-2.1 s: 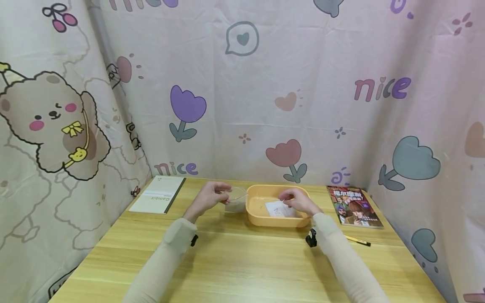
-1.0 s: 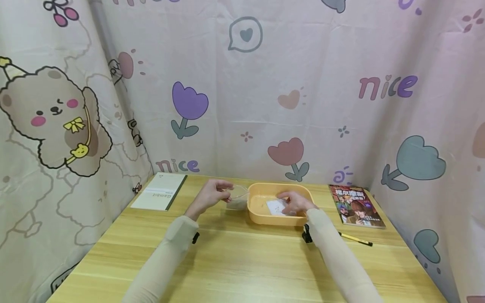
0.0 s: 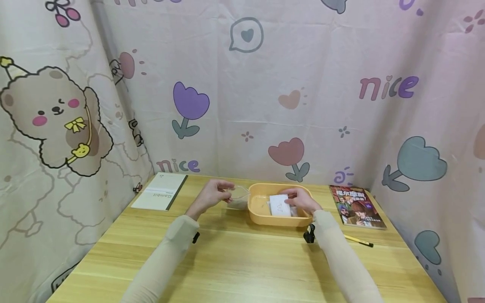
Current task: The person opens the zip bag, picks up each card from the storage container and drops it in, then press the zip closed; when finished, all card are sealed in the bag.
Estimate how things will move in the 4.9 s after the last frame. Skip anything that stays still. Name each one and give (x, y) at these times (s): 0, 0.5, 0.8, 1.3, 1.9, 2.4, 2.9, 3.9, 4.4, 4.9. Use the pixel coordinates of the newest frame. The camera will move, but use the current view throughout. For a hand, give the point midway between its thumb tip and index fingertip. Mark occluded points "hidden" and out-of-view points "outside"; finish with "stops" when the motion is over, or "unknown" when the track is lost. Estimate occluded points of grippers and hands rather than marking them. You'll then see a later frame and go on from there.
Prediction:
white paper card: (280, 205) (277, 203) (274, 199) (266, 195) (257, 180) (251, 178) (246, 184) (240, 195) (238, 199) hidden
right hand: (279, 199) (277, 196) (276, 190) (268, 186) (262, 176) (258, 176) (250, 180) (243, 191) stops

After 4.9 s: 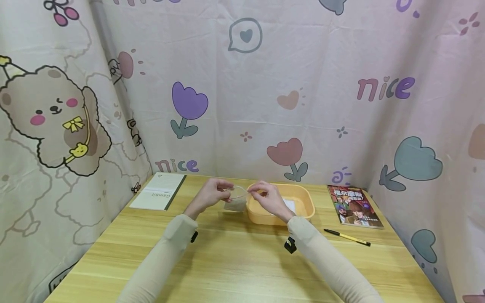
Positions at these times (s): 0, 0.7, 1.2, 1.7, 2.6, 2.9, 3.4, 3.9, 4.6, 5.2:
white paper card: (286, 206) (286, 206) (286, 206) (286, 206) (279, 206) (278, 206) (277, 204) (274, 198) (271, 191) (264, 184)
right hand: (245, 193) (259, 195) (271, 201) (281, 201) (275, 208) (275, 206) (276, 198) (276, 190) (274, 183) (269, 180)

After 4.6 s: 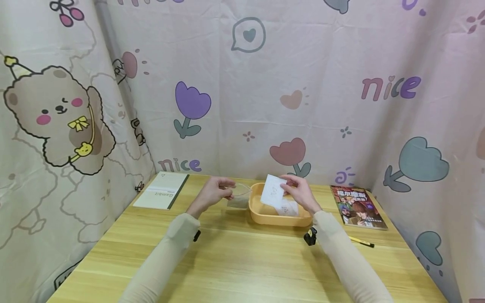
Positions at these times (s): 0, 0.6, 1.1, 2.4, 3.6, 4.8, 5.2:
white paper card: (274, 191) (267, 185) (266, 177) (247, 181) (241, 196) (239, 200) hidden
right hand: (276, 183) (272, 180) (272, 171) (253, 176) (246, 191) (248, 193) (255, 194)

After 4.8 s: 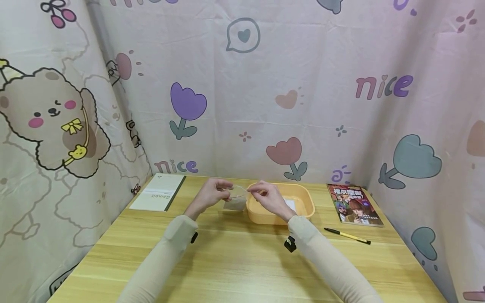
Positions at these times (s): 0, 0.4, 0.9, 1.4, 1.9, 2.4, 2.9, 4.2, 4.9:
white paper card: (287, 205) (287, 205) (287, 205) (287, 205) (281, 206) (281, 205) (279, 204) (260, 186) (253, 177)
right hand: (245, 193) (252, 194) (271, 194) (280, 201) (278, 206) (277, 206) (276, 199) (263, 180) (258, 173)

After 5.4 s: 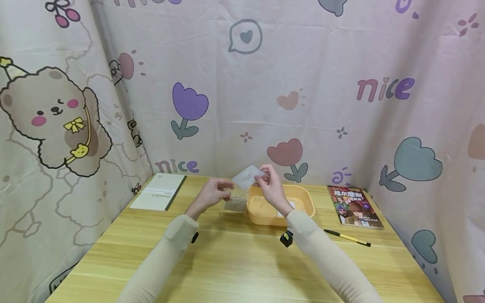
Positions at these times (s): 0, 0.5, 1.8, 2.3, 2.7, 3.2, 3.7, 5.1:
white paper card: (248, 178) (243, 185) (237, 198) (236, 202) hidden hidden hidden hidden
right hand: (252, 176) (243, 179) (239, 193) (241, 193) (251, 191) (268, 192) (281, 201) (279, 210)

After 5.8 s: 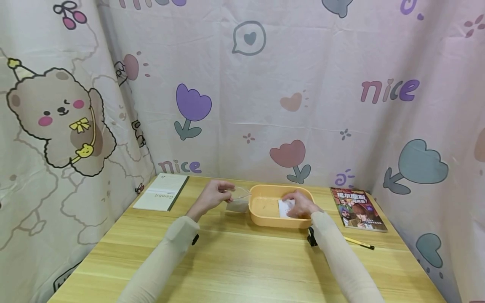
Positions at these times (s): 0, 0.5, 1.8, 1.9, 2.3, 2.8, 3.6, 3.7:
white paper card: (287, 208) (286, 208) (279, 202) (278, 200) (271, 195) (265, 179) (248, 180) (246, 181)
right hand: (282, 211) (281, 210) (277, 191) (276, 190) (271, 187) (271, 174) (251, 176) (250, 178)

